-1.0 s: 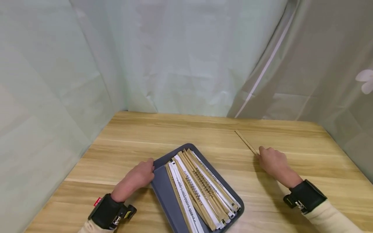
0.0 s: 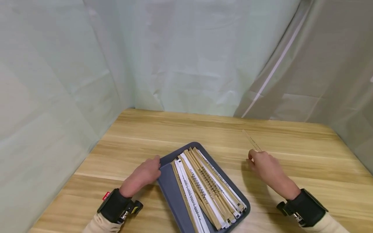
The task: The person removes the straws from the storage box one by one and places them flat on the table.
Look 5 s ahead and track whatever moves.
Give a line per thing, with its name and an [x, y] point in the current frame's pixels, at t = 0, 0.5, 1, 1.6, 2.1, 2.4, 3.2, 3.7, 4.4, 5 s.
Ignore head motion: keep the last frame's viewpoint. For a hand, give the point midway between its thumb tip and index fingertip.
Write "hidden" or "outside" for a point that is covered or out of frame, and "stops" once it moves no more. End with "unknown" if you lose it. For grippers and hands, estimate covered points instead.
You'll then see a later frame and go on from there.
brown paper-wrapped straw: hidden hidden hidden [211, 176] [225, 167] [235, 163] [256, 163] [260, 157] stops
right hand: [243, 161] [228, 169] [216, 192] [219, 192] [228, 180] [239, 176] [255, 173] [261, 170] [265, 165] [249, 164]

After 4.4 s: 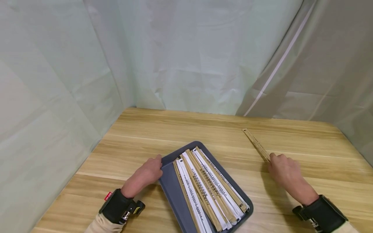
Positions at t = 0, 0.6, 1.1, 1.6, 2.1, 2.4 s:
right hand: [268, 165] [252, 164] [233, 177] [225, 190] [214, 202] [211, 204]

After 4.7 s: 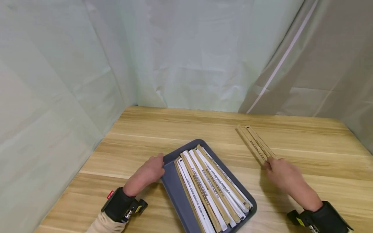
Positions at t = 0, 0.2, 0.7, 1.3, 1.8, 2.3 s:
right hand: [261, 168] [264, 168] [271, 167] [267, 166] [242, 179] [236, 205]

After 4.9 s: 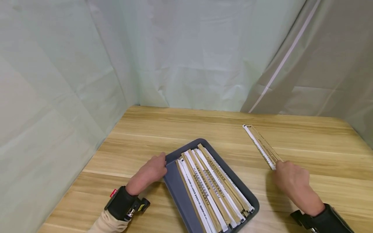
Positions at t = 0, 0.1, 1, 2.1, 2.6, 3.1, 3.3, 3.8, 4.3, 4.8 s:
brown paper-wrapped straw: hidden hidden hidden [220, 179] [225, 173] [230, 170] [233, 168] [236, 165] [248, 160] [255, 157]
right hand: [276, 173] [276, 173] [246, 177] [233, 204] [236, 196] [242, 189] [243, 188] [246, 185] [255, 176] [261, 171]

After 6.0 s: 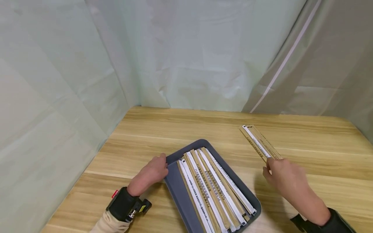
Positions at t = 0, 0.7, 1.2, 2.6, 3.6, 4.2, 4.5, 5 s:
white paper-wrapped straw: hidden [221, 184] [222, 185] [242, 164] [254, 158] [259, 155] stops
right hand: [263, 172] [229, 207] [232, 207] [253, 182] [261, 172] [267, 172] [265, 170] [246, 181]

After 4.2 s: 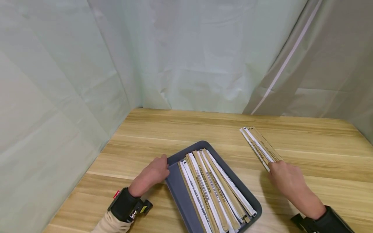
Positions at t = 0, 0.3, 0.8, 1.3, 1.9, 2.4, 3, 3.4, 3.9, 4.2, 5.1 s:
white paper-wrapped straw: hidden hidden hidden [227, 181] [227, 182] [225, 177] [243, 159] [247, 157] [254, 157] [255, 156] [259, 157]
right hand: [268, 173] [266, 172] [247, 182] [232, 202] [233, 210] [234, 200] [254, 183] [258, 178] [262, 173] [264, 172] [267, 174]

